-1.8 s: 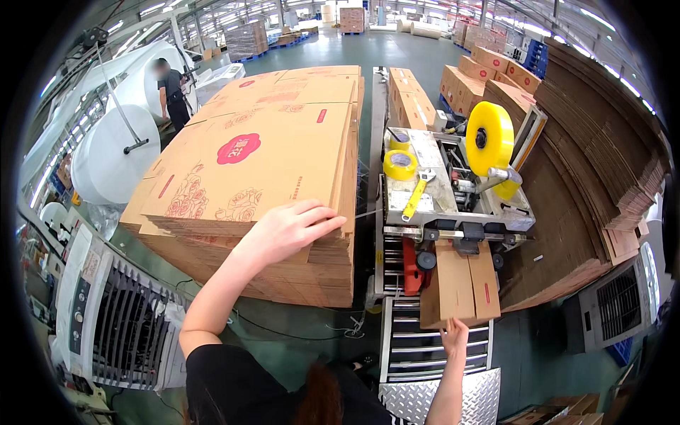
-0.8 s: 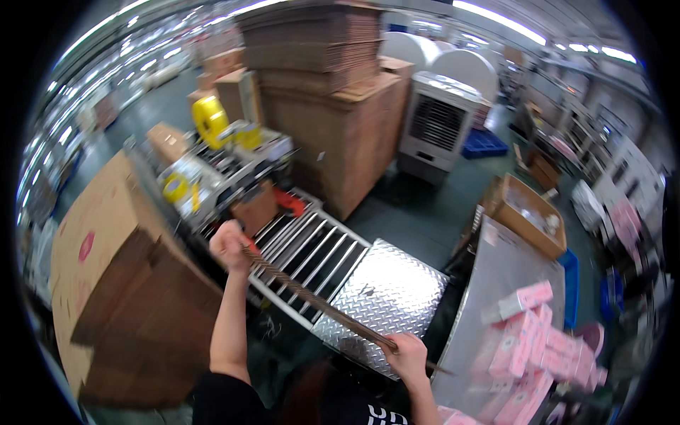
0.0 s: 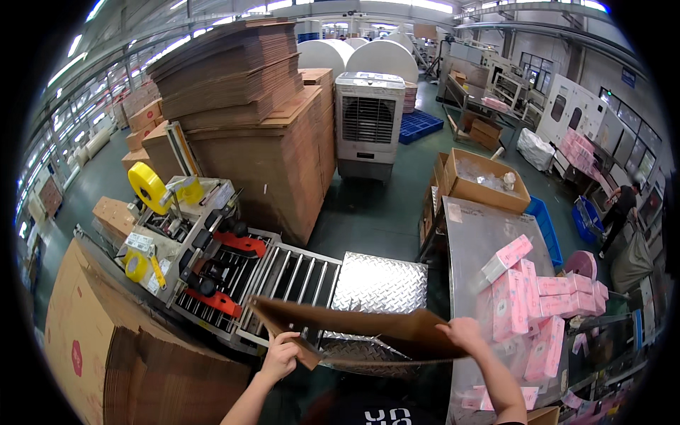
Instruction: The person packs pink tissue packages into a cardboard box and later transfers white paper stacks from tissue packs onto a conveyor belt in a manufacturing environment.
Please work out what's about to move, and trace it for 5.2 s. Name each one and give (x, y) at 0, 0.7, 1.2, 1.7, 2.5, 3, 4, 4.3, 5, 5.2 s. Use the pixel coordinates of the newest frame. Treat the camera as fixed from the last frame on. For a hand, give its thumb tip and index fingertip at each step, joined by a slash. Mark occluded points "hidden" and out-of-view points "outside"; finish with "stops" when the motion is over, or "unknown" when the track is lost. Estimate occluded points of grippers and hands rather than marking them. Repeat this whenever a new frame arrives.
cardboard box with red print: (356, 331) (380, 332) (342, 335) (330, 330) (348, 326) (373, 334) (372, 338) (370, 340) (387, 341) (387, 341)
small clear plastic piece: hidden hidden hidden hidden hidden outside (444, 370) hidden hidden hidden
left hand: (293, 353)/(299, 357) (366, 334)/(378, 327) (267, 319)/(264, 307) (239, 316)/(244, 307) (279, 325)/(282, 319) (324, 333)/(323, 330) (319, 343)/(320, 340) (316, 346)/(317, 341) (376, 338)/(379, 310) (424, 336)/(431, 309)
right hand: (441, 326)/(456, 328) (419, 370)/(420, 355) (406, 332)/(409, 335) (331, 359)/(326, 323) (411, 360)/(430, 347) outside (455, 390)/(458, 378) outside (487, 401)/(492, 398) (486, 345)/(492, 333)

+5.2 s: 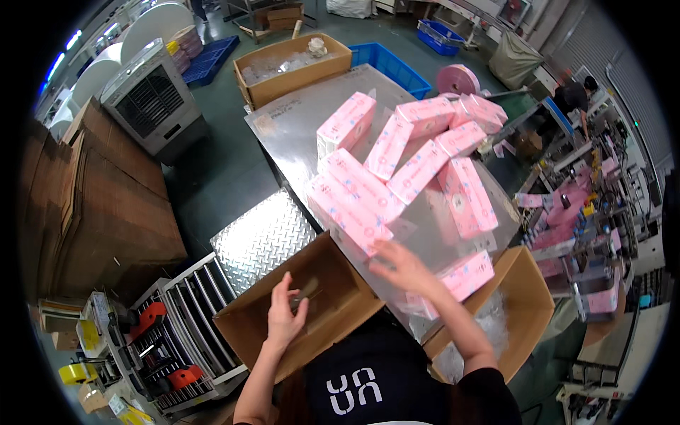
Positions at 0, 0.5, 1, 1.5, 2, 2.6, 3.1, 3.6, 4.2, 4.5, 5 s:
bunch of pink tissue packs: (402, 189) (395, 184) (417, 201) (413, 226) (378, 219) (300, 333) (286, 302) (296, 305) (300, 306) (316, 286) (316, 286)
bunch of pink tissue packs: (464, 124) (464, 124) (464, 124) (464, 124) (464, 124) (464, 124) (464, 124) (464, 124) (443, 160) (446, 157) (436, 166)
left hand: (303, 302)/(285, 276) (340, 240)/(319, 216) (370, 211)/(341, 172) (354, 230)/(348, 233) (304, 266)/(302, 244) (271, 368)/(262, 355) (279, 305)/(256, 299) (270, 293)/(262, 293) (296, 301)/(286, 291) (324, 248)/(323, 236) (345, 153)/(330, 127)
right hand: (373, 269)/(373, 247) (376, 170)/(378, 156) (462, 210)/(482, 196) (470, 222)/(461, 226) (463, 205)/(448, 196) (364, 321)/(339, 298) (321, 284)/(303, 269) (340, 308)/(325, 292) (458, 226)/(460, 200) (445, 139)/(449, 123) (438, 122)/(446, 134)

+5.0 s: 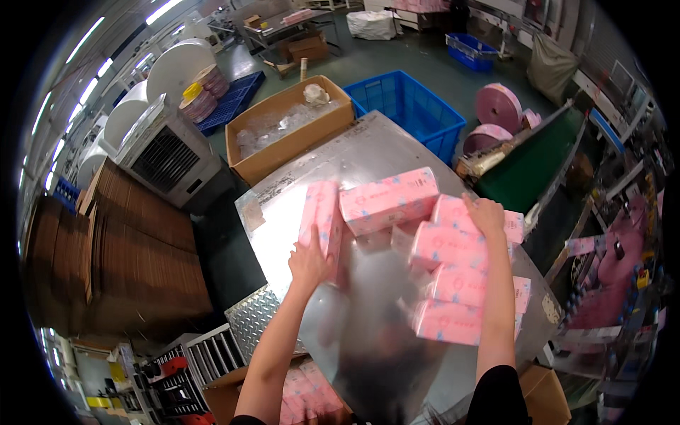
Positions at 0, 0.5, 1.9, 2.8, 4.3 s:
cardboard box with red print: (278, 395) (278, 395) (278, 395) (278, 395) (195, 395)
bunch of pink tissue packs: (457, 268) (435, 356) (263, 385) (291, 396) (217, 381)
left hand: (333, 260)/(314, 225) (352, 284)/(362, 244) outside/(218, 405) (242, 389)/(244, 378) (176, 372)/(171, 364)
right hand: (464, 200)/(476, 213) (444, 355)/(459, 328) (359, 400)/(348, 370) (302, 360)/(301, 355) (235, 405)/(230, 378)

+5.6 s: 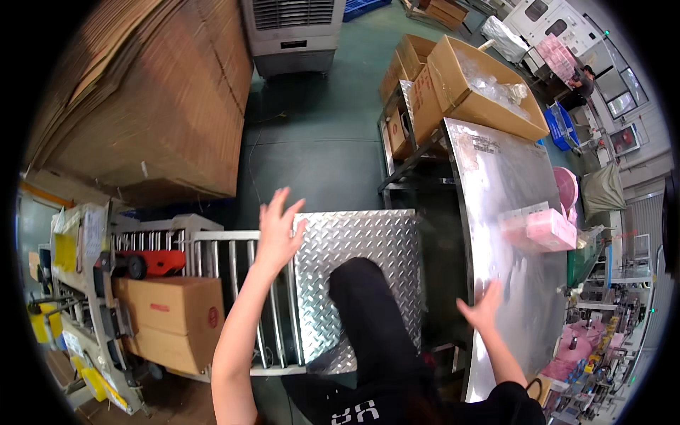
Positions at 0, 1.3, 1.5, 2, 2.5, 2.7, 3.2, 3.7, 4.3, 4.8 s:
left hand: (307, 221)/(306, 201) (468, 209)/(477, 205) (470, 230)/(482, 221) (410, 185)/(421, 188) (354, 85)/(360, 88) (405, 46)/(413, 49) (345, 25)/(344, 28) outside/(394, 1) (401, 12)/(398, 15) (460, 22)/(457, 23)
right hand: (463, 301)/(491, 279) (447, 319)/(471, 299) (451, 323)/(474, 307) (435, 214)/(464, 210) (447, 159)/(466, 168) (461, 158)/(465, 164) (455, 20)/(458, 20) (418, 56)/(421, 61) (461, 32)/(463, 35) (481, 53)/(481, 56)

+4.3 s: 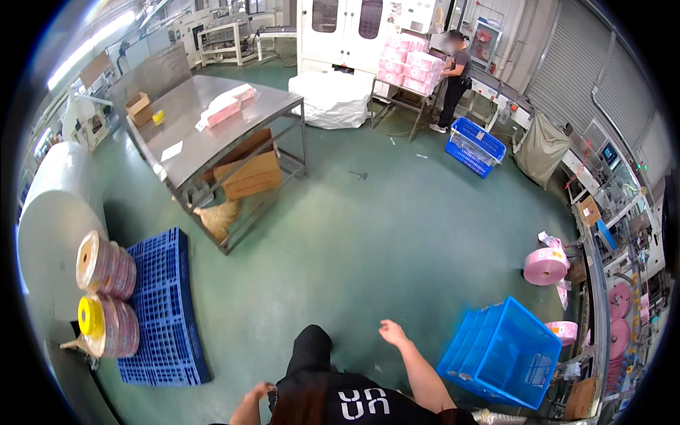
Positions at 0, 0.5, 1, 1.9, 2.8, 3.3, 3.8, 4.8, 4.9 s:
stack of pink tissue packs: (423, 72) (423, 72) (423, 72) (423, 72) (422, 70) (430, 69) (428, 63) stops
pink tissue pack wrapper: hidden hidden hidden (408, 72) (415, 76) (425, 77) (422, 71) (423, 62) (424, 66)
left hand: (275, 391)/(274, 388) (315, 228)/(310, 230) (375, 154)/(370, 164) (404, 80)/(403, 92) (411, 83)/(413, 90) (418, 82)/(418, 89) (416, 77)/(413, 85) (436, 68)/(430, 61) (434, 68)/(430, 62)
right hand: (379, 333)/(381, 325) (414, 291)/(416, 294) (445, 203)/(448, 205) (457, 98)/(459, 98) (430, 61)/(431, 57) (436, 63)/(436, 57) (432, 59)/(430, 55) (429, 61)/(427, 59) (427, 63)/(425, 63)

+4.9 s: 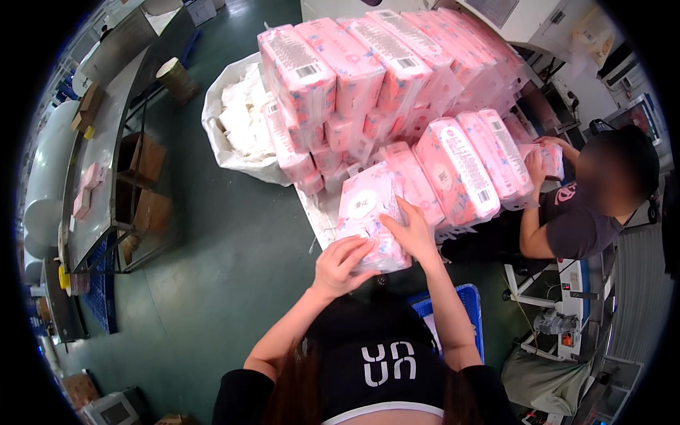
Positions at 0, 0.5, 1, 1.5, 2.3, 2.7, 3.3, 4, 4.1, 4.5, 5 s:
pink tissue pack wrapper: (372, 216) (358, 233) (356, 227) (347, 243) (328, 252) (347, 244) (348, 225) (319, 307) (311, 310) (258, 246) (332, 231)
white tissue paper stack: hidden hidden hidden hidden (327, 250) (346, 243) (347, 222) (352, 215) stops
left hand: (375, 271)/(371, 244) (355, 237)/(350, 237) (331, 218)/(337, 227) (363, 265)/(362, 250) (255, 207)/(250, 203) (348, 286)/(339, 258) (371, 267)/(376, 277) (292, 350)/(288, 357) (272, 339)/(270, 345) (215, 214)/(220, 222) (374, 280)/(370, 278)
right hand: (383, 219)/(401, 197) (369, 235)/(371, 219) (360, 260)/(362, 241) (363, 281)/(365, 264) (345, 279)/(348, 277) (367, 207)/(358, 207) (363, 260)/(361, 260) (376, 250)/(372, 251) (379, 249)/(374, 251) (378, 245)/(376, 251) (370, 253)/(371, 253)

